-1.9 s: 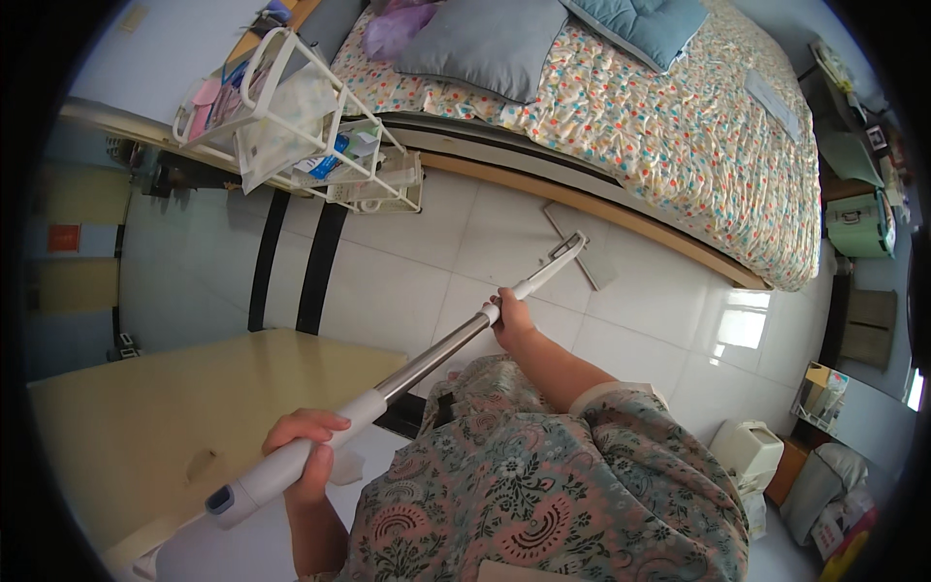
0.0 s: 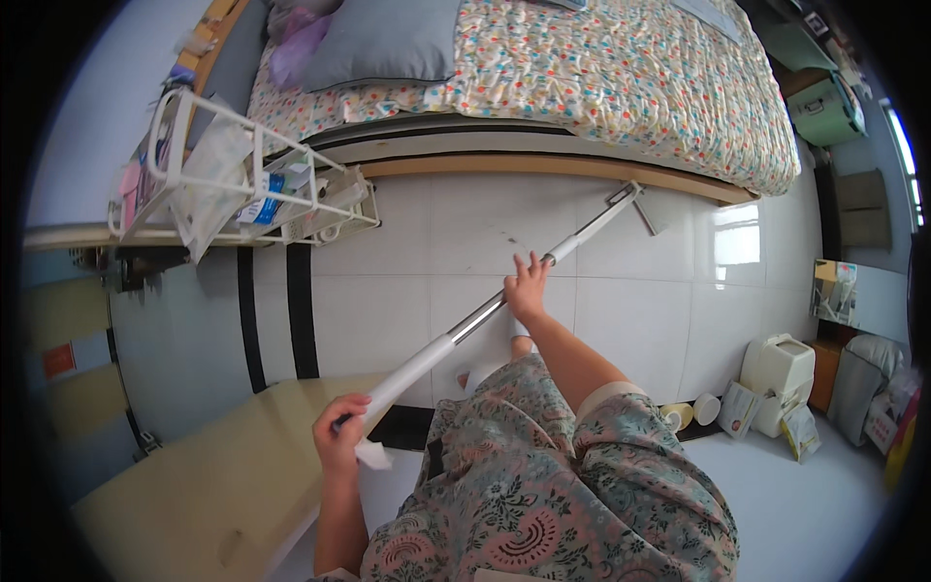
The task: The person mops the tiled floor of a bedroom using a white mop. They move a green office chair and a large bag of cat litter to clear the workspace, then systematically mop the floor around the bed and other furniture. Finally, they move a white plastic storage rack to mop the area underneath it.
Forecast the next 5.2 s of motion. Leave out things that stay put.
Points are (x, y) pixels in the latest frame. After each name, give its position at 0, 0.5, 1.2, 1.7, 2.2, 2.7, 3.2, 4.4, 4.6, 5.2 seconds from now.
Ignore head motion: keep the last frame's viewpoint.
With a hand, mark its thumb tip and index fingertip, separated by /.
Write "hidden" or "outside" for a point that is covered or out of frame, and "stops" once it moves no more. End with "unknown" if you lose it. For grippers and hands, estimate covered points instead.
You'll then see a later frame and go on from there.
white flat mop: (492, 306) (362, 393) (320, 444) (352, 434) (401, 353) (354, 325) (509, 208) (562, 205) (652, 236) (630, 288)
white tissue: (374, 455) (324, 580) outside outside (280, 534) (167, 510) (319, 292) (284, 275) (307, 263) (511, 181)
left hand: (357, 421)/(360, 414) (284, 558)/(276, 550) outside/(270, 575) outside/(259, 575) (270, 515)/(266, 492) (115, 504)/(120, 477) (346, 241)/(358, 223) (337, 225)/(355, 160) (587, 290)/(631, 255) (622, 117)/(644, 96)
right hand: (508, 279)/(517, 257) (377, 360)/(371, 339) (373, 402)/(348, 382) (402, 376)/(389, 370) (445, 318)/(441, 311) (386, 320)/(382, 306) (531, 220)/(536, 207) (572, 209)/(573, 199) (630, 222)/(635, 212) (595, 262)/(609, 261)

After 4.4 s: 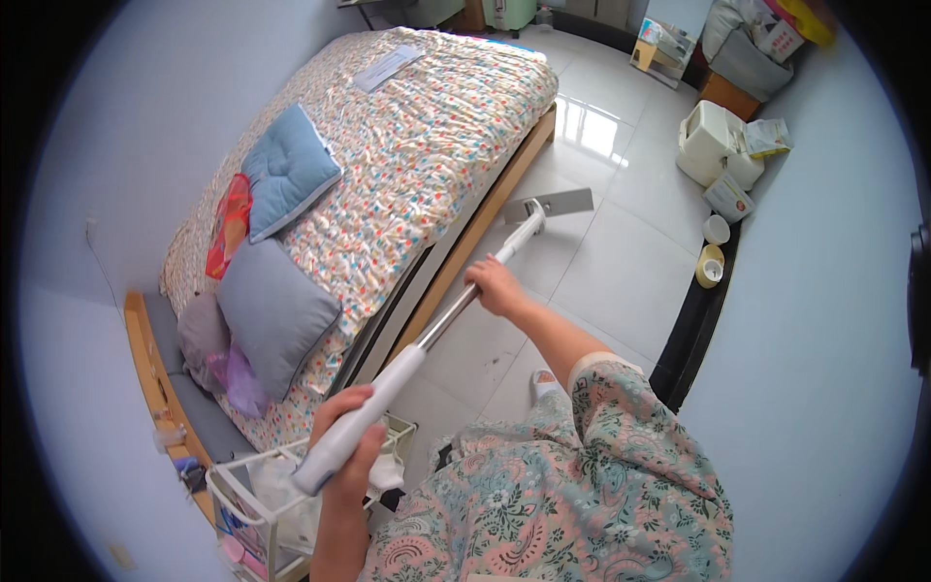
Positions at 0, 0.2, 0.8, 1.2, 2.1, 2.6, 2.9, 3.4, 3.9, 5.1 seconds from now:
white flat mop: (460, 304) (517, 248) (525, 294) (443, 437) (520, 288) (682, 314) (662, 390) (473, 531) (504, 566) (430, 473)
white tissue: (386, 471) (387, 452) (394, 361) (399, 373) (407, 396) (660, 376) hidden hidden hidden hidden
left hand: (382, 431)/(359, 402) (497, 331)/(487, 297) (389, 321)/(391, 291) (272, 488)/(272, 451) (375, 325)/(369, 318) (671, 344)/(677, 327) (648, 489)/(648, 448) outside outside (352, 577)/(346, 571)
right hand: (478, 288)/(471, 284) (512, 246)/(507, 239) (517, 296)/(522, 286) (462, 412)/(470, 409) (502, 290)/(509, 286) (649, 296)/(651, 302) (631, 348)/(634, 358) (484, 465)/(491, 474) (524, 502)/(526, 509) (451, 423)/(454, 414)

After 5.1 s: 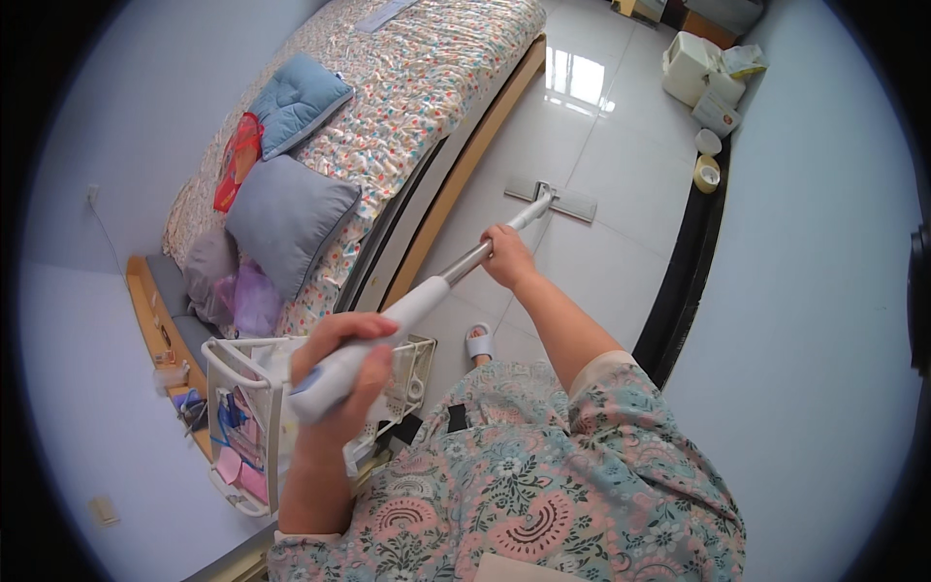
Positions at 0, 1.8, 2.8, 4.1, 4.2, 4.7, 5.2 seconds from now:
white flat mop: (474, 259) (360, 387) (390, 361) (519, 380) (529, 411) (505, 532) (455, 565)
white plastic rolling storage rack: (320, 407) (320, 407) (320, 407) (292, 409) (292, 411) (290, 413) (291, 405)
white tissue: hidden (267, 524) (315, 525) (276, 522) (277, 519) (268, 503) (267, 466)
left hand: (381, 356)/(374, 336) (256, 510)/(244, 493) (307, 486)/(296, 467) (240, 481)/(247, 480) (243, 480)/(246, 478) (237, 468)/(243, 473) (238, 439)/(243, 440)
right hand: (483, 255)/(486, 244) (400, 369)/(396, 356) (427, 338)/(428, 326) (468, 366)/(483, 375) (474, 392)/(489, 401) (463, 506)/(475, 511) (421, 539)/(430, 543)

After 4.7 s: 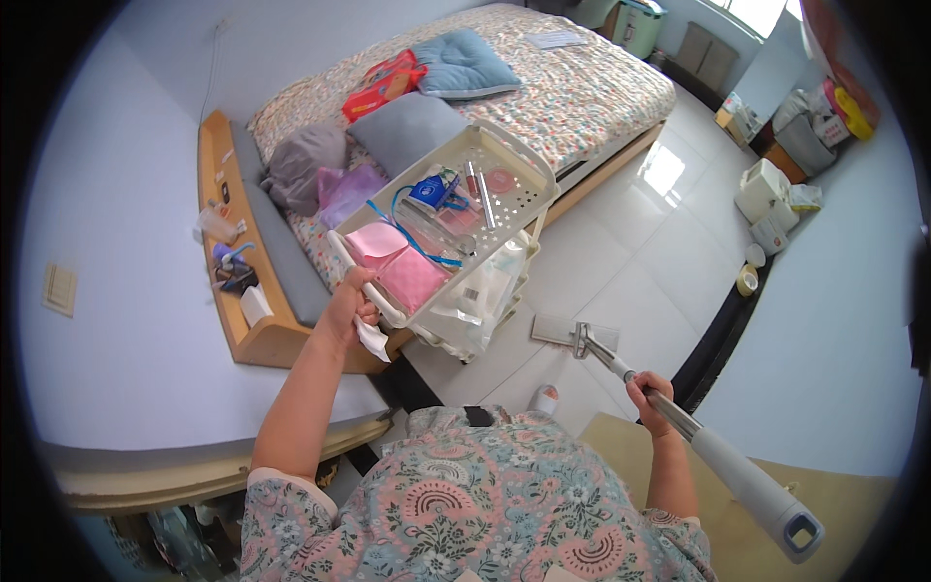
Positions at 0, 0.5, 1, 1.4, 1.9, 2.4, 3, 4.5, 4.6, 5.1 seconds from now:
white flat mop: (669, 409) (581, 481) (493, 499) (482, 484) (347, 403) (345, 415) (415, 434) (553, 383) (558, 400) (549, 471)
white plastic rolling storage rack: (458, 255) (457, 252) (480, 243) (494, 237) stops
white tissue: (372, 340) (383, 304) hidden hidden hidden hidden hidden (453, 304) (474, 312) (528, 439)
left hand: (369, 271)/(367, 285) (385, 245)/(382, 254) (416, 195)/(419, 204) (414, 190)/(420, 193) (242, 455)/(245, 398) (232, 449)/(235, 440) (271, 443)/(274, 428) (442, 278)/(451, 250) (459, 291)/(472, 261) (522, 424)/(534, 426)
right hand: (629, 385)/(639, 391) (546, 447)/(554, 453) (470, 459)/(476, 466) (456, 448)/(463, 453) (391, 375)/(402, 372) (396, 391)/(407, 383) (466, 411)/(472, 414) (553, 379)/(564, 378) (553, 394)/(563, 394) (534, 447)/(539, 456)

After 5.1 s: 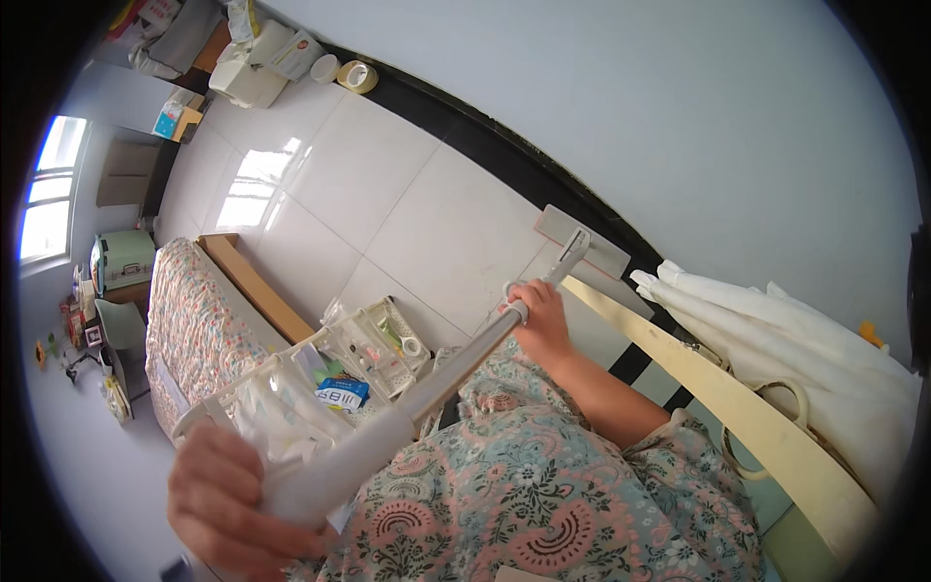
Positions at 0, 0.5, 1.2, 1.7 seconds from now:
white flat mop: (492, 336) (466, 282) (556, 286) (377, 369)
white tissue: (340, 517) hidden hidden (224, 556)
left hand: (283, 572)/(281, 554) (172, 478)/(163, 424) (382, 349)/(355, 336) (185, 579)/(173, 559)
right hand: (506, 312)/(515, 303) (492, 283)/(504, 275) (559, 284)/(568, 283) (406, 323)/(410, 317)

